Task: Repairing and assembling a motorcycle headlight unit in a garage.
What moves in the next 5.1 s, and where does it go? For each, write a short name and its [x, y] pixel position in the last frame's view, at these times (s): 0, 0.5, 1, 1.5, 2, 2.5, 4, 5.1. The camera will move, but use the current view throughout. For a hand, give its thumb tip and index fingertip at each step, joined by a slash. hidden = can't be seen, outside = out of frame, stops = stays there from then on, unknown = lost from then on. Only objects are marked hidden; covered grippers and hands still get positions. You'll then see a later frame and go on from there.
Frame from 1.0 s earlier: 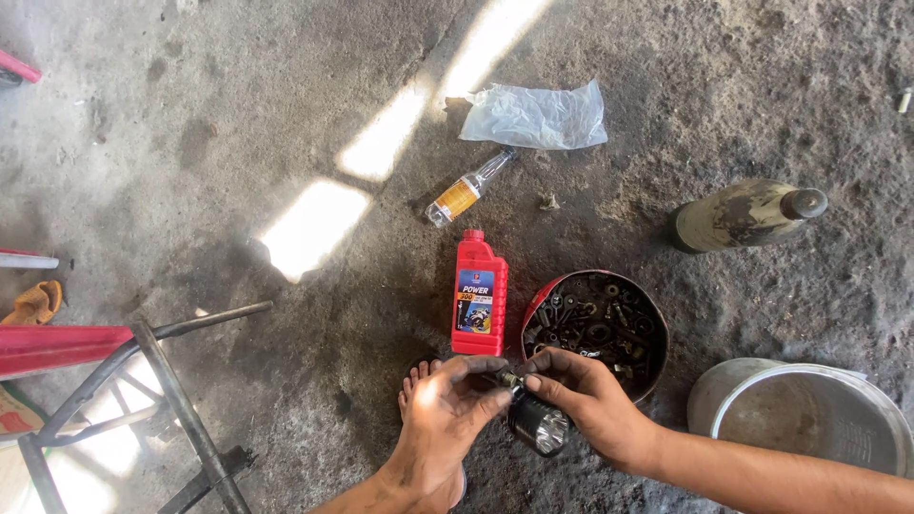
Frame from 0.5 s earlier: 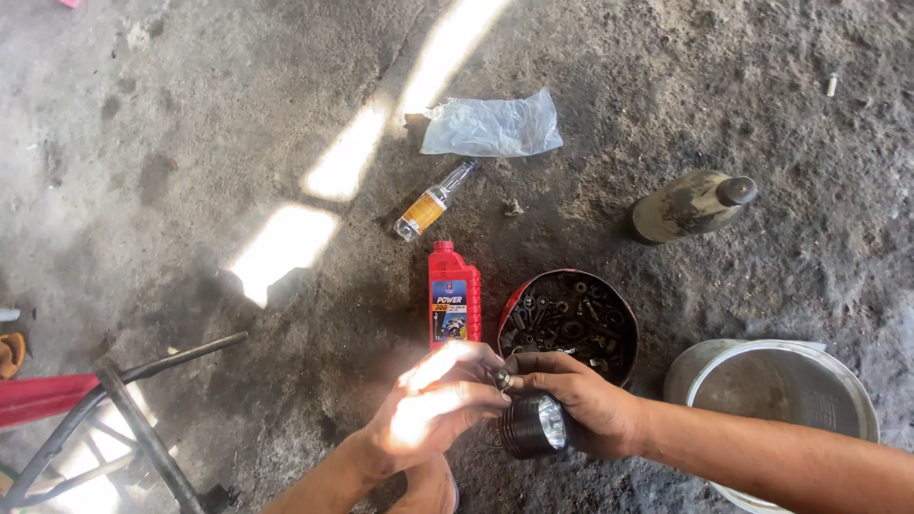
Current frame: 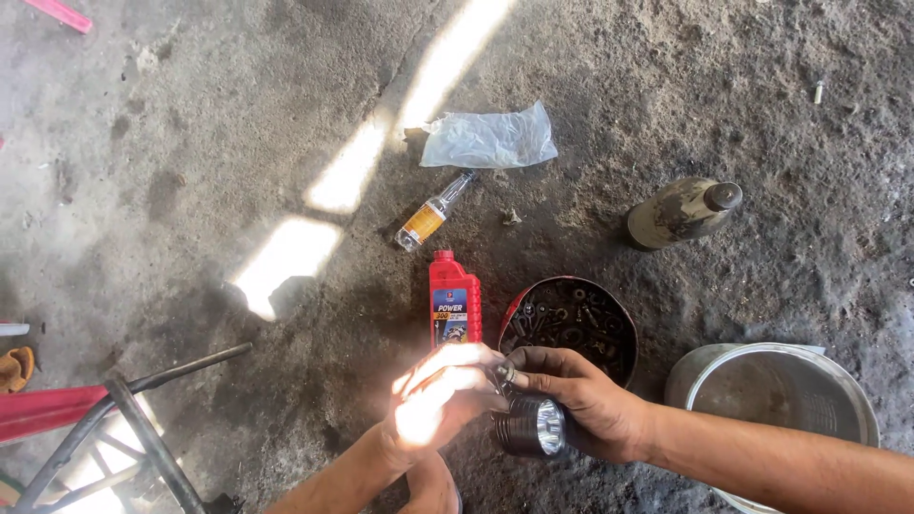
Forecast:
black cylindrical LED headlight: [531, 425] [526, 425] [524, 428] [523, 429] [519, 432] [514, 434] [491, 416] [490, 448]
small black mounting bracket with silver bolt head: [503, 374] [503, 370] [501, 374] [500, 377] [500, 378] [497, 384] [483, 388] [484, 407]
left hand: [494, 404]/[491, 385] [502, 397]/[488, 379] [498, 406]/[492, 382] [496, 406]/[486, 387] [497, 406]/[485, 390] [486, 412]/[483, 396] [468, 394]/[481, 375] [475, 403]/[481, 385]
right hand: [517, 376]/[501, 375] [522, 363]/[506, 360] [519, 372]/[504, 371] [517, 375]/[503, 374] [515, 378]/[500, 375] [514, 387]/[494, 378] [501, 388]/[496, 384] [509, 413]/[505, 401]

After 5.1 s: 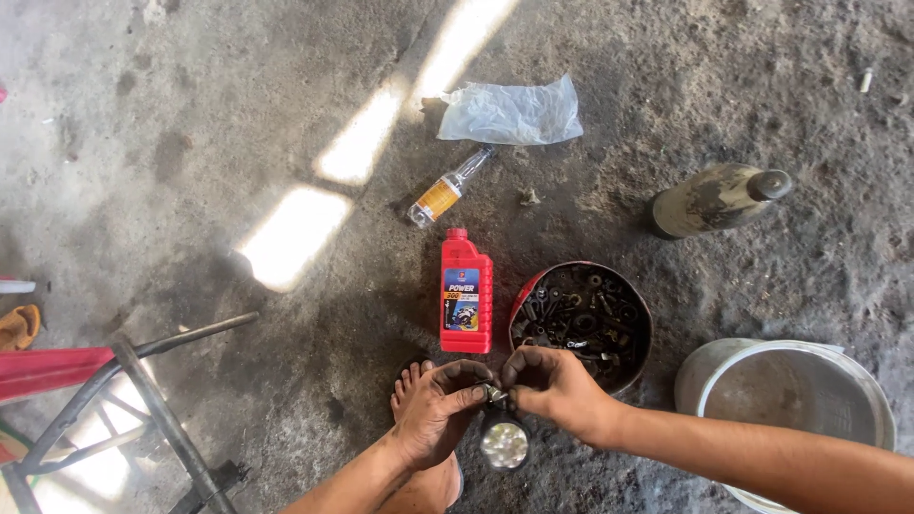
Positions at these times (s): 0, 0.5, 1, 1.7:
black cylindrical LED headlight: [503, 440] [520, 393] stops
small black mounting bracket with silver bolt head: [490, 393] [488, 367] [478, 343] [510, 361]
small silver bolt: [503, 395] [558, 366] [577, 402] hidden
left hand: [480, 389]/[486, 371] [473, 367]/[480, 359] [463, 338]/[473, 336] [492, 349]/[502, 346]
right hand: [515, 399]/[511, 387] [572, 356]/[557, 346] [585, 400]/[577, 392] [525, 368]/[515, 341]

